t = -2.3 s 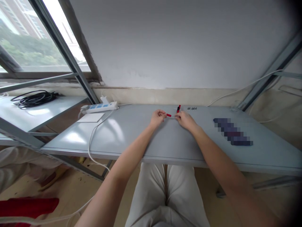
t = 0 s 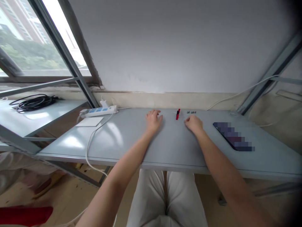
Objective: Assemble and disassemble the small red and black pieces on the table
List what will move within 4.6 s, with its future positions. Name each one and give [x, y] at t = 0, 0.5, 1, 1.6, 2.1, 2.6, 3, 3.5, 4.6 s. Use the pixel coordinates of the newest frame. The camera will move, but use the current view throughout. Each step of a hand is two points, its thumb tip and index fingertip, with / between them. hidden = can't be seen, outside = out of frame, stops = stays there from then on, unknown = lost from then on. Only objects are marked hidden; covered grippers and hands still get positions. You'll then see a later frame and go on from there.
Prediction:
small red piece: [177, 117] [177, 117] [177, 117] [171, 119] [172, 120] [172, 121] [173, 121] [171, 120] [178, 118]
left hand: [162, 117]/[161, 113] [175, 122]/[176, 113] [175, 118]/[174, 118] [171, 121]/[169, 121] [170, 120]/[168, 120] [171, 121]/[169, 121] [171, 121]/[169, 121] [171, 122]/[168, 122] [168, 127]/[166, 128]
right hand: [185, 121]/[186, 122] [181, 120]/[183, 120] [181, 120]/[183, 119] [181, 119]/[183, 119] [179, 121]/[179, 121] stops

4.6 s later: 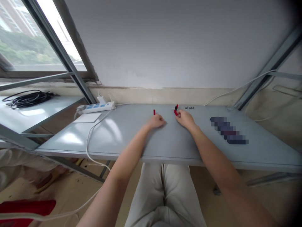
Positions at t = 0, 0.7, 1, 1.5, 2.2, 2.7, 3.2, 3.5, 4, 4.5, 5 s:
small red piece: [176, 113] [175, 113] [168, 114] [160, 111] stops
small black piece: [175, 111] [175, 111] [175, 111] [175, 111] [175, 111] [175, 111] [175, 111] [174, 112] [168, 116] [168, 116] [169, 119]
left hand: [166, 123]/[164, 123] [158, 115]/[151, 110] [157, 114]/[156, 115] [157, 116]/[157, 116] [158, 121]/[159, 119] [175, 121]/[175, 112] [174, 113]/[174, 109] [173, 113]/[173, 112] [166, 118]/[166, 117] [165, 118]/[164, 117] [166, 119]/[166, 119]
right hand: [177, 117]/[177, 115] [175, 118]/[175, 117] [168, 118]/[168, 118] [158, 115]/[160, 115] [171, 117]/[170, 119] [181, 117]/[180, 117] [178, 118]/[177, 115] [177, 117]/[176, 114] [176, 118]/[175, 116] [179, 112]/[179, 114] [179, 112]/[180, 114]

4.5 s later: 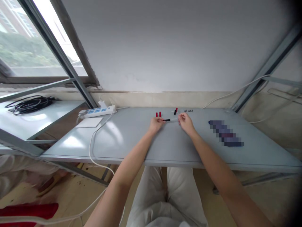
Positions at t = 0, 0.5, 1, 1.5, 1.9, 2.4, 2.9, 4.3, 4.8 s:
small black piece: [168, 120] [169, 123] [169, 119] [170, 119] [171, 122] [168, 122] [169, 114] [164, 114] [164, 114]
left hand: [165, 122]/[164, 121] [167, 123]/[166, 123] [167, 120]/[167, 120] [168, 120]/[168, 121] [169, 124]/[169, 125] [167, 119]/[166, 119] [160, 114]/[161, 114] [165, 119]/[166, 118] [170, 124]/[171, 121]
right hand: [179, 116]/[179, 117] [179, 116]/[179, 117] [179, 114]/[181, 116] [176, 115]/[178, 117] [173, 119]/[175, 120] [168, 125]/[168, 124] [168, 119]/[169, 118] [179, 115]/[178, 115] [182, 116]/[180, 117]

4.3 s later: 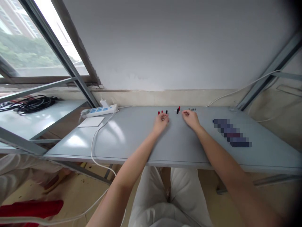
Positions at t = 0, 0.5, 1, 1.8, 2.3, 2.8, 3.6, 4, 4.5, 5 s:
small black piece: [178, 111] [178, 111] [178, 111] [178, 111] [175, 120] [172, 117] [173, 117] stops
left hand: [167, 118]/[168, 117] [173, 124]/[174, 120] [179, 119]/[177, 109] [177, 116]/[178, 114] [172, 121]/[171, 121] [169, 119]/[169, 119] stops
right hand: [182, 114]/[181, 114] [185, 115]/[183, 116] [185, 115]/[183, 116] [179, 118]/[178, 115] [179, 118]/[178, 115] [182, 111]/[181, 112] [180, 111]/[181, 113] [174, 114]/[176, 116] [176, 118]/[176, 118] [175, 123]/[174, 122]

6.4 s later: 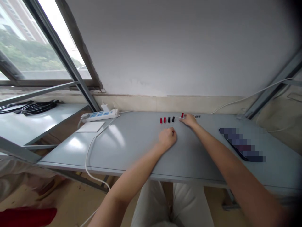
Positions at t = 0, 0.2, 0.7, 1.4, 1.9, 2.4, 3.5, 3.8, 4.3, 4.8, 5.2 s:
small red piece: [182, 115] [182, 115] [186, 121] [180, 130] [177, 129] [174, 126] [178, 125] [177, 125] [177, 126] [180, 121] [178, 119]
left hand: [174, 133]/[175, 135] [174, 133]/[175, 135] [175, 133]/[176, 135] [178, 133]/[179, 129] [176, 131]/[177, 129] [171, 126]/[172, 125] [175, 125]/[175, 126] [175, 126]/[175, 126] [176, 127]/[175, 126] [176, 134]/[177, 135] [177, 135]/[177, 133]
right hand: [180, 120]/[183, 117] [179, 119]/[182, 117] [183, 123]/[185, 123] [178, 132]/[177, 131] [177, 132]/[176, 132] [182, 127]/[182, 128] [181, 126]/[177, 125] [181, 126]/[175, 124] [181, 127]/[177, 126] [180, 125]/[178, 124] [177, 123]/[176, 123]

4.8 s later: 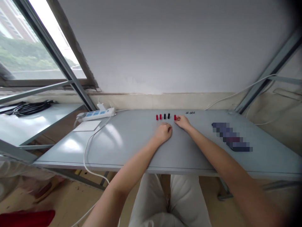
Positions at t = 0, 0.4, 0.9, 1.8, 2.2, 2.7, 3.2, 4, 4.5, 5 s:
right hand: [175, 121]/[174, 121] [172, 120]/[172, 120] [177, 123]/[177, 120] [177, 126]/[176, 121] [177, 126]/[177, 121] [177, 126]/[174, 123] [172, 125]/[170, 121] [181, 117]/[180, 117] [177, 117]/[179, 120] [176, 120]/[175, 120]

